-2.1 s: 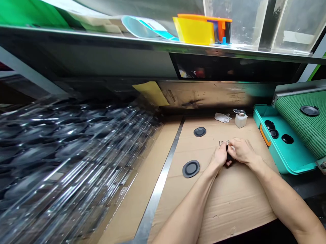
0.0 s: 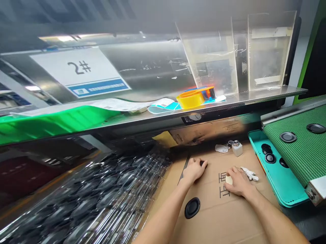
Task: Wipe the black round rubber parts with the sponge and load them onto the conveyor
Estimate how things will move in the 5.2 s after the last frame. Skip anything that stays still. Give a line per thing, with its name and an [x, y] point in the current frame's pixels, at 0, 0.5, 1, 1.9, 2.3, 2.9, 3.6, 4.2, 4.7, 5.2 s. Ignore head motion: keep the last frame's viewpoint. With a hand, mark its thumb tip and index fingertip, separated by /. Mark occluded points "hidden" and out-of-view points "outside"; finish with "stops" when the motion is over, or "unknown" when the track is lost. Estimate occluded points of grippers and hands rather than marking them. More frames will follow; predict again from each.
black round rubber part: [288, 137] [288, 137] [273, 136] [216, 177] [220, 179] [219, 175] [221, 177] [220, 179] [216, 173] [214, 172]
cream sponge: [229, 180] [231, 180] [226, 178] [214, 174] [215, 174] [222, 174] [218, 181] [215, 177] [222, 174] [223, 180]
white cloth-wrapped tool: [250, 174] [250, 174] [250, 174] [250, 174] [250, 174] [250, 174] [250, 174] [250, 174] [250, 174] [241, 167]
left hand: [206, 161]/[202, 162] [234, 152]/[230, 145] [277, 136]/[272, 136] [216, 170]/[223, 166] [217, 170]/[223, 169] [215, 168]/[222, 168] [219, 168]/[225, 169] [219, 169]/[223, 168] [211, 169]/[217, 166] [209, 168]/[216, 165]
right hand: [226, 184]/[228, 176] [224, 186]/[226, 176] [225, 184]/[225, 174] [217, 181]/[215, 175] [219, 178]/[218, 173] [224, 179]/[228, 167] [226, 175]/[227, 174] [224, 171]/[225, 170] [230, 167]/[231, 165] [244, 168]/[246, 165]

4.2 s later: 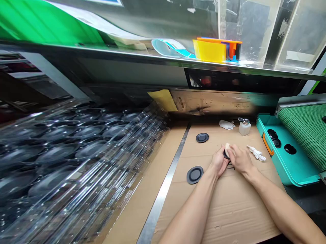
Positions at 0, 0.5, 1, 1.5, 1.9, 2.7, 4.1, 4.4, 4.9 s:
black round rubber part: [226, 153] [222, 147] [220, 146] [223, 148] [230, 154] [227, 154] [222, 148] [227, 147] [230, 149]
cream sponge: [228, 148] [236, 147] [237, 153] [237, 153] [237, 153] [237, 153] [235, 147] stops
white cloth-wrapped tool: [257, 153] [257, 153] [249, 146] [243, 143] [241, 149] [242, 148] [255, 149] stops
left hand: [224, 144]/[230, 144] [217, 142]/[223, 141] [215, 141]/[223, 139] [216, 142]/[224, 144] [226, 141]/[236, 150] [223, 145]/[234, 149] [220, 142]/[221, 140] [234, 150]/[221, 136] [238, 153]/[224, 135]
right hand: [231, 147]/[231, 146] [237, 144]/[237, 143] [251, 148]/[252, 145] [243, 144]/[241, 144] [235, 147]/[233, 147] [239, 146]/[238, 147] [233, 152]/[232, 146] [233, 154]/[232, 150] [235, 154]/[233, 150]

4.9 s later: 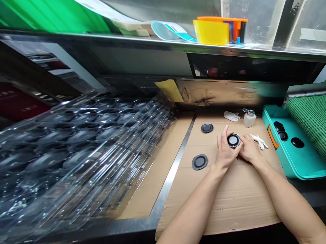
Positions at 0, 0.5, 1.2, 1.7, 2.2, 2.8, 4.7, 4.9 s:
black round rubber part: [233, 140] [218, 150] [197, 162] [202, 159] [199, 157] [195, 159] stops
black round rubber part: hidden hidden hidden hidden hidden hidden [297, 120] [251, 134]

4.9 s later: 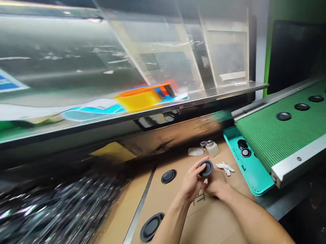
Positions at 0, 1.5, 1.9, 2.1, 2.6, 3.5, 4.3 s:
black round rubber part: [205, 168] [185, 188] [188, 179] [188, 181] [190, 180] [193, 180] [188, 181]
cream sponge: hidden [184, 184] [188, 171] [188, 179] [205, 165] [195, 188] [203, 170]
left hand: [208, 163]/[208, 157] [186, 174]/[190, 172] [187, 173]/[193, 169] [187, 174]/[193, 170] [184, 175]/[192, 170] [188, 173]/[196, 170] [182, 175]/[188, 172]
right hand: [203, 182]/[204, 174] [187, 186]/[187, 179] [191, 182]/[191, 176] [190, 184]/[190, 178] [206, 169]/[209, 156] [195, 184]/[197, 182] [206, 166]/[209, 160]

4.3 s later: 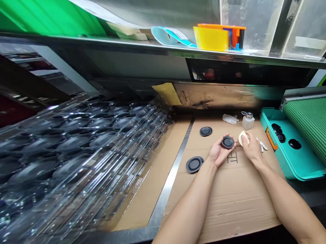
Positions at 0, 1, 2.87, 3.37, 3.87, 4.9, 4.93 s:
black round rubber part: [227, 142] [233, 148] [234, 150] [235, 150] [232, 147] [231, 145] [231, 144]
cream sponge: [243, 138] [247, 148] stops
white cloth-wrapped tool: [262, 146] [248, 133] [235, 137] [236, 140] [239, 139] [238, 143] [238, 143]
left hand: [223, 135]/[228, 135] [228, 135]/[238, 141] [230, 137]/[238, 150] [231, 137]/[238, 151] [228, 139]/[236, 143] unknown
right hand: [244, 136]/[245, 132] [249, 132]/[246, 131] [236, 142]/[236, 144] [236, 143]/[235, 145] [237, 141]/[236, 142] [236, 144]/[235, 145] [235, 143]/[235, 145]

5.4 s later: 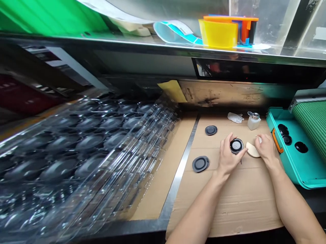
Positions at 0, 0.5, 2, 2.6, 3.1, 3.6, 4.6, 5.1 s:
black round rubber part: [236, 145] [223, 145] [210, 130] stops
black round rubber part: hidden hidden [302, 115] [233, 144] [232, 145] [235, 144] [234, 144] [225, 141]
cream sponge: [252, 150] [252, 150] hidden [238, 143] [236, 140] [240, 140] [236, 145] [244, 147]
white cloth-wrapped tool: [259, 140] hidden [266, 146] [266, 146] [266, 146] [266, 146] [266, 146] hidden
left hand: [246, 148]/[232, 132] [222, 138]/[224, 143] [313, 115]/[301, 108] [232, 141]/[238, 137] [232, 141]/[238, 135] [233, 140]/[238, 135] [232, 139]/[237, 136] [218, 133]/[228, 136]
right hand: [258, 138]/[257, 137] [256, 138]/[257, 136] [247, 146]/[248, 141] [234, 148]/[235, 143] [234, 146]/[233, 139] [238, 146]/[237, 139] [240, 144]/[241, 143] [254, 141]/[256, 140]

